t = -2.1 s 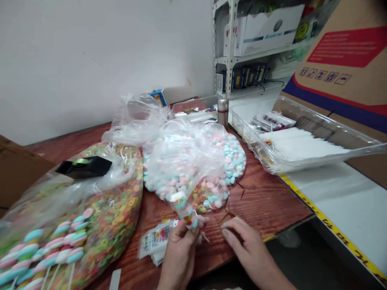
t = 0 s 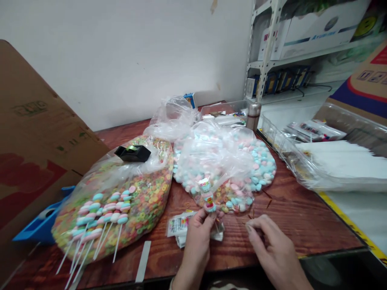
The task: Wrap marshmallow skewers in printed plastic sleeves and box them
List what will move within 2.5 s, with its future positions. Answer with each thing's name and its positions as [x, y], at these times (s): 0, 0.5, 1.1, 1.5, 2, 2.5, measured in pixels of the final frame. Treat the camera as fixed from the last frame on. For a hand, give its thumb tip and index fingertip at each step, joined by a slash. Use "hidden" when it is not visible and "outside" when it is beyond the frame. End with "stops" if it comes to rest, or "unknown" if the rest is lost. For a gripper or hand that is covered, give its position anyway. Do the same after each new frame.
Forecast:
wrapped marshmallow skewer: [207, 197] [235, 205] [237, 203] [237, 204] [229, 199] [230, 199]
left hand: [218, 211]/[222, 212] [219, 222]/[227, 222] [221, 224]/[226, 209] [222, 219]/[227, 216] [226, 216]/[228, 216] [223, 217]/[230, 220]
right hand: [248, 230]/[246, 234] [230, 222]/[233, 234] [231, 220]/[233, 230] [230, 219]/[229, 227] [230, 219]/[231, 225] [230, 222]/[226, 222]

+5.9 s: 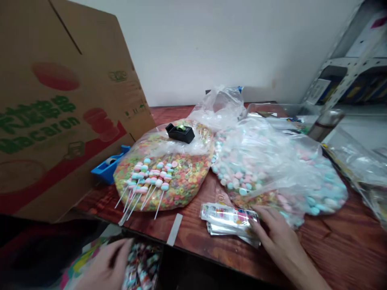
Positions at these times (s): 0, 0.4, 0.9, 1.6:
printed plastic sleeve: [230, 216] [234, 216] [235, 216] [293, 220]
right hand: [253, 221]/[250, 210] [247, 215]/[244, 215] [247, 212]/[245, 216] [312, 244]/[304, 231]

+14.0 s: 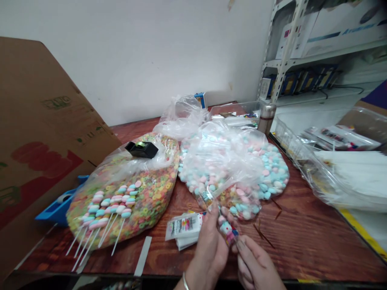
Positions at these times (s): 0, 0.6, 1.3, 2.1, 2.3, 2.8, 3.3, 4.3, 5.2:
pastel marshmallow skewer: [222, 223] [221, 219] [220, 206] [226, 204] [228, 209] [224, 206] [210, 198] [212, 196] [214, 197]
printed plastic sleeve: [219, 219] [219, 215] [220, 204] [225, 202] [227, 208] [223, 204] [209, 197] [212, 195] [214, 195]
gold twist tie: [265, 237] [265, 237] [265, 237] [265, 237] [265, 237] [265, 237] [265, 237] [267, 225] [269, 222]
left hand: [218, 203]/[220, 206] [225, 207]/[230, 212] [236, 220]/[239, 216] [241, 226]/[244, 240] [242, 236]/[243, 235] [236, 224]/[238, 224] [222, 214]/[219, 208] [223, 214]/[221, 208] [225, 215]/[224, 210]
right hand: [238, 240]/[234, 253] [244, 243]/[236, 232] [238, 234]/[234, 233] [243, 225]/[240, 233] [238, 233]/[241, 253] [240, 232]/[232, 240] [277, 236]/[275, 244] [276, 231]/[271, 235] [279, 227]/[275, 231]

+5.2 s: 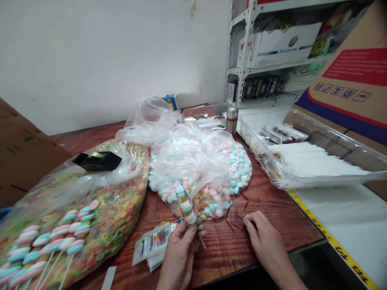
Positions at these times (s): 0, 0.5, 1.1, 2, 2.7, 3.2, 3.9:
pastel marshmallow skewer: [186, 205] [187, 205] [220, 211] [210, 202] [216, 204] [221, 204] [218, 202]
printed plastic sleeve: [185, 204] [186, 204] [221, 210] [211, 201] [216, 203] [222, 203] [218, 201]
gold twist tie: [239, 217] [239, 217] [218, 223] [207, 224] [203, 224] [210, 227] [210, 224]
left hand: [197, 223]/[196, 217] [197, 223]/[196, 216] [203, 225]/[210, 227] [207, 218]/[210, 220] [202, 227]/[209, 225] [210, 225]/[210, 225] [212, 226]/[212, 222]
right hand: [247, 220]/[245, 225] [248, 223]/[241, 219] [232, 237]/[227, 242] [213, 224]/[213, 215] [206, 225]/[206, 231] [212, 224]/[209, 222] [213, 226]/[210, 221]

